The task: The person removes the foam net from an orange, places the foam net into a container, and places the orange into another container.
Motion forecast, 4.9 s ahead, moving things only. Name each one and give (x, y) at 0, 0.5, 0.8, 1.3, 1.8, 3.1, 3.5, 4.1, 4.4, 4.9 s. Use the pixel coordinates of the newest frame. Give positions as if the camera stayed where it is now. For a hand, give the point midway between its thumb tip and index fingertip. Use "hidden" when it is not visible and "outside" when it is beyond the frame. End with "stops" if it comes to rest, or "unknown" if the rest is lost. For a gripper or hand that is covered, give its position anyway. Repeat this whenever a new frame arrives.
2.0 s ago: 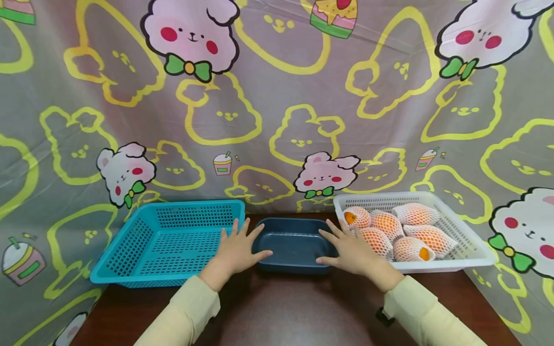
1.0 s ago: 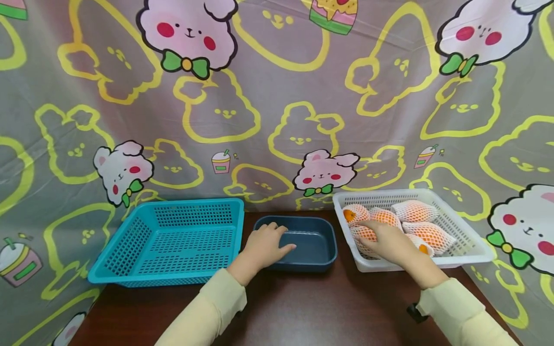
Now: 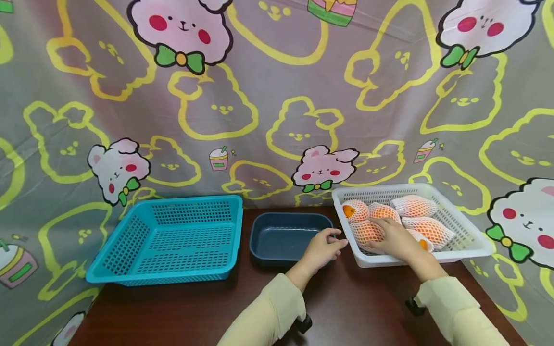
orange: (368, 234) (367, 233) (366, 232) (366, 234) (367, 234) (371, 231) (369, 227) (360, 230) (350, 239) (334, 257)
white foam net: (367, 234) (366, 233) (365, 232) (365, 234) (366, 234) (369, 231) (367, 227) (357, 230) (348, 239) (332, 257)
left hand: (344, 238) (351, 240) (352, 239) (352, 238) (352, 239) (352, 240) (347, 239) (332, 239) (322, 246) (311, 258)
right hand: (367, 232) (367, 233) (366, 235) (365, 234) (367, 235) (369, 230) (367, 226) (356, 230) (349, 239) (333, 256)

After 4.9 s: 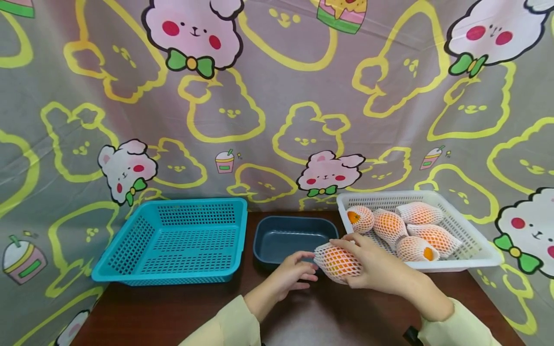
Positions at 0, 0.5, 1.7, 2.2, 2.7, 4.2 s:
orange: (339, 261) (326, 282) (317, 295) (313, 294) (312, 292) (306, 297)
white foam net: (337, 261) (325, 282) (316, 295) (312, 294) (312, 292) (307, 292)
left hand: (316, 263) (307, 275) (306, 291) (307, 290) (312, 291) (304, 288)
right hand: (338, 261) (325, 281) (319, 296) (315, 293) (315, 291) (312, 289)

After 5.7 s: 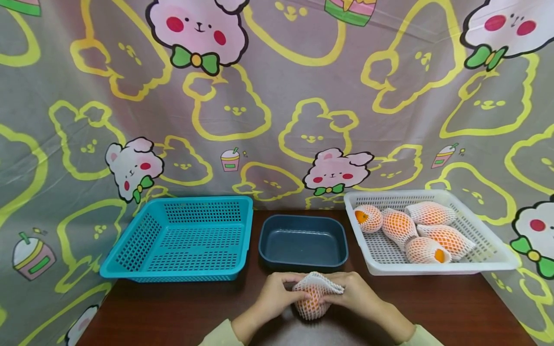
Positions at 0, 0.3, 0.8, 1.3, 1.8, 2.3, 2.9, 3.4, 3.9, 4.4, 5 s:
white foam net: (314, 292) (314, 293) (313, 289) (316, 287) (315, 286) (315, 277) (317, 246) (310, 233) (303, 239) (301, 251) (302, 251)
right hand: (318, 291) (317, 289) (315, 289) (319, 288) (317, 289) (318, 274) (320, 246) (318, 234) (310, 241) (301, 250) (308, 258)

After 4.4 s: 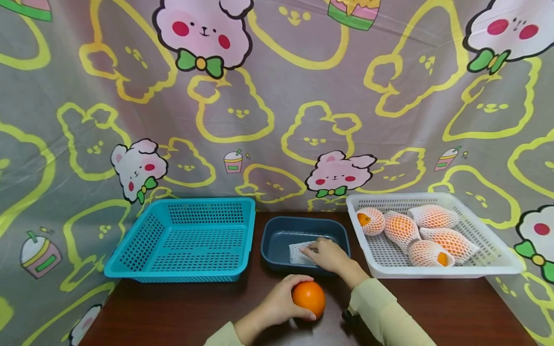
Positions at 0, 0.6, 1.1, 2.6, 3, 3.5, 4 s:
orange: (308, 299) (308, 299) (307, 293) (236, 241) (216, 236) (195, 238) (179, 242)
white foam net: (303, 253) (304, 253) (305, 254) (315, 253) stops
left hand: (315, 298) (316, 299) (314, 291) (238, 236) (217, 231) (197, 235) (180, 240)
right hand: (303, 252) (310, 260) (308, 253) (256, 250) (247, 250) stops

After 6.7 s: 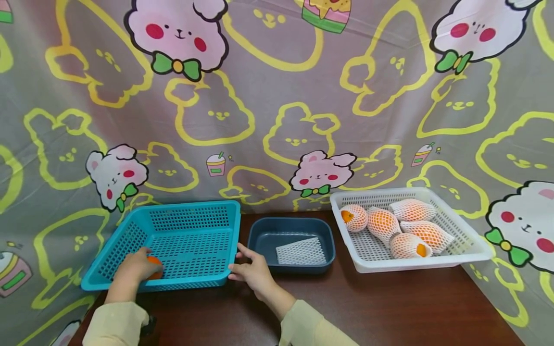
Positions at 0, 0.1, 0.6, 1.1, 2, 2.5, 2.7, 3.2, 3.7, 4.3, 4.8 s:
left hand: (152, 261) (153, 260) (158, 249) (171, 238) (209, 229) (240, 231) (250, 233) (280, 241) (306, 246) (328, 246) (348, 247)
right hand: (231, 255) (232, 256) (233, 256) (244, 249) (304, 243) (354, 233) (371, 231) (400, 232) (407, 236) (407, 239) (403, 242)

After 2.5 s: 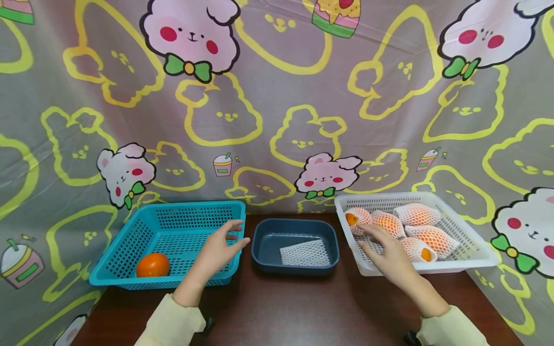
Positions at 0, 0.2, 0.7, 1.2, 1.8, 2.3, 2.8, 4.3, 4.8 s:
orange wrapped in foam net: (417, 250) (417, 250) (417, 250) (410, 249) (410, 248) (409, 248) (409, 247) (413, 242) (404, 237)
left hand: (246, 231) (256, 233) (285, 242) (311, 248) (333, 248) (352, 249) stops
right hand: (359, 236) (376, 234) (405, 235) (412, 239) (412, 243) (407, 246) (408, 246) (415, 239) (403, 234)

